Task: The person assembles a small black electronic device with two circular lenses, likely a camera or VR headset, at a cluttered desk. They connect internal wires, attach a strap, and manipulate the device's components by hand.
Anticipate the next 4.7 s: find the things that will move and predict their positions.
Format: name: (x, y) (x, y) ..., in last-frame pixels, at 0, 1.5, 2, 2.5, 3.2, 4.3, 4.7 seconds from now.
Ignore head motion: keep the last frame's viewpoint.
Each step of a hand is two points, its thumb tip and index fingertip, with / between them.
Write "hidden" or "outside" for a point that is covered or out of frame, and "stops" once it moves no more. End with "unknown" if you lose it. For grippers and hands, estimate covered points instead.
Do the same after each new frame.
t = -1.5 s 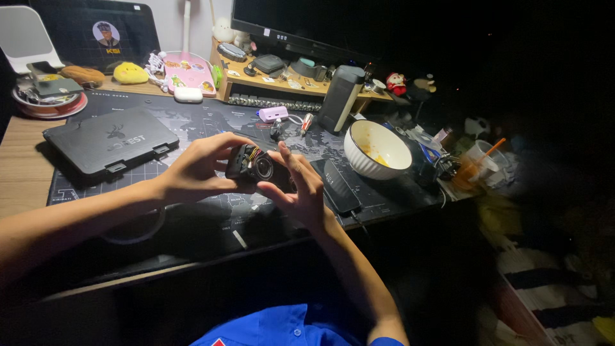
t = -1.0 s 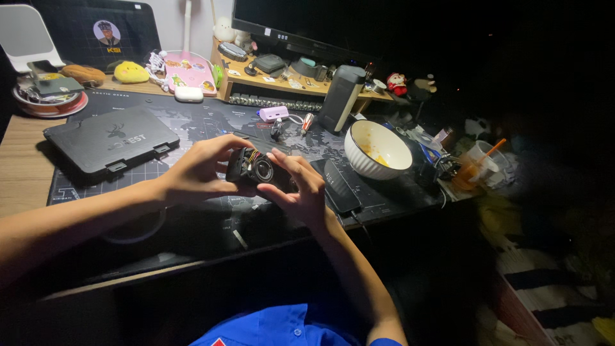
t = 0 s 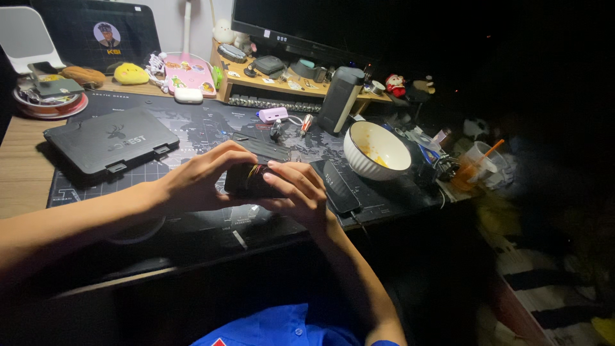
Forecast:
left hand: (251, 201)/(260, 160) (242, 189)/(256, 149) (242, 187)/(253, 150) (236, 187)/(254, 156) (223, 187)/(253, 170) (242, 196)/(257, 159) (238, 195)/(257, 161)
right hand: (259, 199)/(263, 177) (259, 187)/(262, 168) (258, 188)/(267, 158) (254, 189)/(262, 151) (252, 197)/(256, 159) stops

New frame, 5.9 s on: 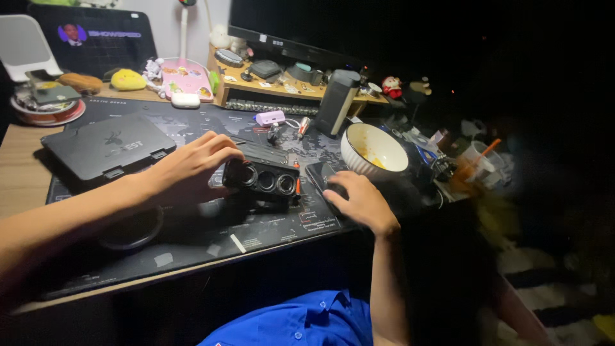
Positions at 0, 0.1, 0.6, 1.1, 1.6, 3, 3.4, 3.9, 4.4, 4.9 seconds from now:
left hand: (227, 192)/(240, 159) (225, 193)/(239, 160) (231, 188)/(246, 157) (229, 189)/(244, 158) (230, 187)/(246, 160) (232, 190)/(239, 164) (230, 189)/(229, 171) (230, 186)/(228, 171) (225, 185)/(229, 171) (224, 186)/(231, 165)
right hand: (325, 191)/(328, 180) (321, 195)/(330, 183) (326, 211)/(334, 159) (326, 209)/(333, 157) (343, 174)/(337, 154) (253, 167)/(250, 169) (249, 169)/(249, 169) (243, 159)/(241, 156) (244, 160)/(244, 159) (254, 162)/(246, 163)

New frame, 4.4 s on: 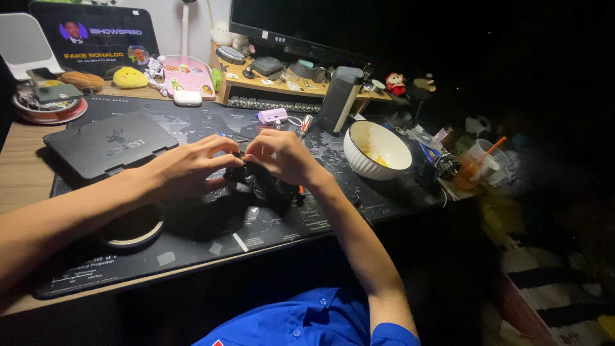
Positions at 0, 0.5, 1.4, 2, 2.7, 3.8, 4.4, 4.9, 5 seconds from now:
right hand: (248, 156)/(247, 155) (257, 158)/(250, 159) (254, 191)/(242, 158) (258, 190)/(242, 157) (257, 188)/(244, 155) (243, 183)/(242, 154) stops

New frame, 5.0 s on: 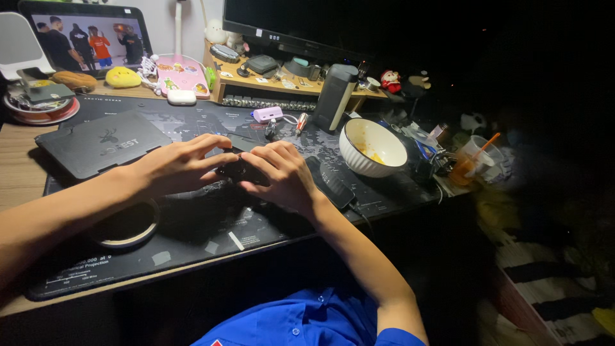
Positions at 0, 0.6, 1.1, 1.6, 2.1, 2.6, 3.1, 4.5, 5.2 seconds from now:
black device with round lenses and wires: (246, 171) (245, 171) (245, 175) (245, 175) (245, 172) (246, 172) (245, 173) (248, 170) (241, 155)
left hand: (221, 174)/(232, 158) (222, 178)/(230, 157) (220, 184)/(228, 163) (217, 185)/(230, 162) (220, 184)/(237, 145) (221, 184)/(233, 158) (222, 179)/(224, 163) (225, 182)/(223, 161) (228, 165)/(223, 144)
right hand: (242, 181)/(242, 156) (242, 183)/(237, 153) (248, 186)/(240, 160) (245, 185)/(241, 158) (247, 188)/(240, 156) (242, 186)/(240, 156) (249, 184)/(238, 154) (247, 188)/(242, 154) (239, 171)/(233, 142)

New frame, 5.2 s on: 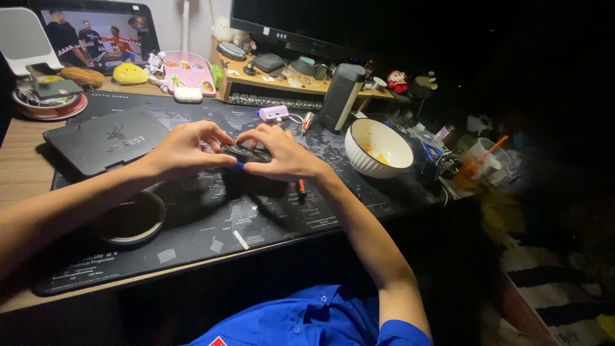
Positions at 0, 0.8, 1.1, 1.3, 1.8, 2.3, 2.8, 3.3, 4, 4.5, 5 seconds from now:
black device with round lenses and wires: (247, 155) (249, 157) (249, 158) (250, 158) (250, 157) (251, 158) (251, 157) (252, 157) (261, 158) stops
left hand: (234, 164)/(229, 143) (236, 169)/(230, 145) (236, 174)/(230, 147) (236, 166)/(232, 146) (236, 169)/(233, 148) (240, 169)/(236, 149) (237, 168)/(236, 148) (237, 167)/(237, 144) (239, 169)/(245, 135) (245, 166)/(244, 133) (247, 171)/(244, 136)
right hand: (245, 170)/(238, 142) (250, 176)/(240, 142) (250, 174)/(242, 143) (252, 175)/(242, 143) (254, 176)/(243, 142) (256, 177)/(241, 142) (256, 176)/(245, 143) (257, 172)/(249, 143) (264, 175)/(258, 140) (260, 185)/(256, 141) (255, 189)/(251, 144)

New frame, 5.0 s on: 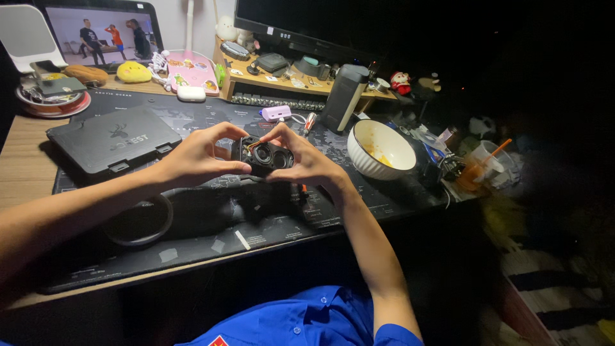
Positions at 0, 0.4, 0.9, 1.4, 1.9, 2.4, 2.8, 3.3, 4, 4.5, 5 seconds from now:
left hand: (250, 170)/(247, 134) (247, 163)/(248, 135) (242, 147)/(243, 140) (242, 145)/(248, 140) (255, 174)/(255, 141) (248, 179)/(254, 138) (247, 179)/(252, 139) (248, 170)/(248, 137) (251, 165)/(249, 136) (244, 146)/(246, 140) (239, 141)/(240, 143)
right hand: (258, 188)/(254, 143) (261, 183)/(258, 141) (265, 180)/(262, 143) (261, 182)/(257, 141) (267, 181)/(260, 144) (267, 182)/(258, 144) (272, 176)/(262, 137) (266, 180)/(260, 136) stops

